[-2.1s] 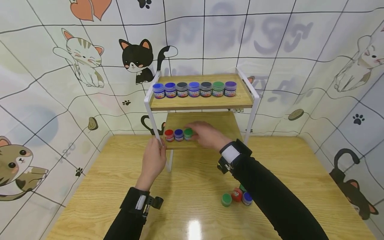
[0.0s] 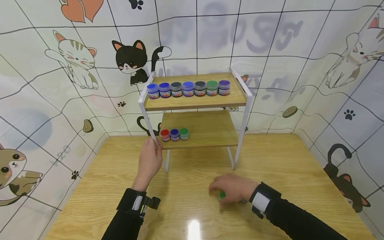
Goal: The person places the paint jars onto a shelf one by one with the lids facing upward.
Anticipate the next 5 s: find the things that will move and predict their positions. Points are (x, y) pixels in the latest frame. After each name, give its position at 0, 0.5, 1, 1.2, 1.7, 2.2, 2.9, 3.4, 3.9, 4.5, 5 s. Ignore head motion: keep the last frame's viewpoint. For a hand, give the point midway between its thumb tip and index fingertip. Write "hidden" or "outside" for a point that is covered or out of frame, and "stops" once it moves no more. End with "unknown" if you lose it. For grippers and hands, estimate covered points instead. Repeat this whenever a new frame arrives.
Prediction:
green-lidded paint jar: (222, 196) (222, 198) (219, 194) (218, 192) (217, 187) (218, 184) (218, 183) (218, 179) (216, 172) (213, 165) (205, 151)
right hand: (217, 202) (221, 206) (217, 199) (216, 196) (217, 186) (217, 186) (219, 183) (218, 180) (216, 173) (213, 166) (204, 152)

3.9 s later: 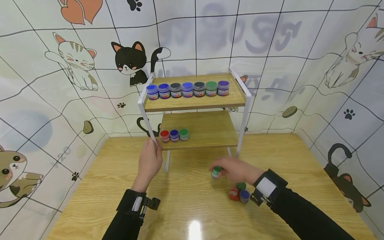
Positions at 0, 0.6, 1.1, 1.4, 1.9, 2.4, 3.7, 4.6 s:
green-lidded paint jar: (216, 173) (213, 165) (204, 152) (199, 143) (194, 136) stops
right hand: (216, 174) (213, 167) (203, 152) (199, 143) (195, 135) (194, 133) (197, 133) (209, 165)

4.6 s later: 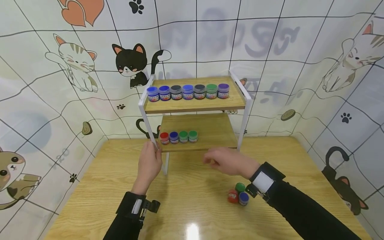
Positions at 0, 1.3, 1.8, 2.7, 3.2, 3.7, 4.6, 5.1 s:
red paint jar: (233, 196) (232, 196) (228, 194) (222, 191) (223, 187) (221, 185) (219, 173) (218, 164)
right hand: (209, 167) (233, 198) (229, 196) (222, 193) (222, 192) (221, 185) (218, 175) (218, 167)

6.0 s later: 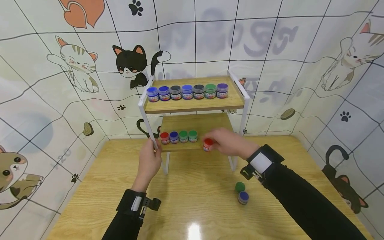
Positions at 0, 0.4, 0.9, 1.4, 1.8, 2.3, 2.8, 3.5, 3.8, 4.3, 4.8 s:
red paint jar: (208, 145) (205, 137) (203, 135) stops
right hand: (208, 145) (205, 136) (204, 134) (203, 134) (203, 134) (204, 131) (205, 148) (226, 176) (235, 182) (238, 190) (239, 187)

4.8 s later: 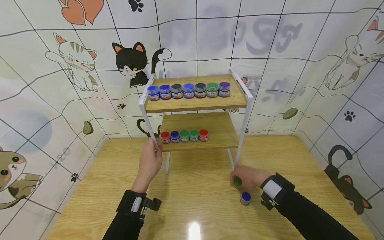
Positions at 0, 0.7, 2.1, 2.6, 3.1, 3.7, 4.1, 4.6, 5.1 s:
dark green paint jar: (238, 181) (238, 182) (228, 180) (225, 174) (223, 166) (220, 156) (217, 146) (215, 136) (213, 135)
right hand: (240, 187) (238, 186) (229, 183) (225, 175) (223, 167) (220, 157) (216, 145) (216, 136) (214, 134)

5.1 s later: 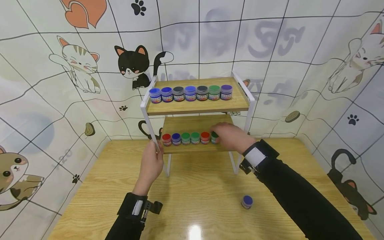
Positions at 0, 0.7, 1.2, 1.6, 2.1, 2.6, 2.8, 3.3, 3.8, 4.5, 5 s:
blue-lidded paint jar: (247, 202) (247, 202) (247, 202) (247, 202) (247, 202) (247, 202) (247, 202) (246, 202) (243, 196) (239, 190) (239, 187)
right hand: (215, 137) (215, 136) (217, 136) (219, 143) (224, 167) (238, 188) (241, 194) (246, 203) (247, 201) (240, 193) (240, 190)

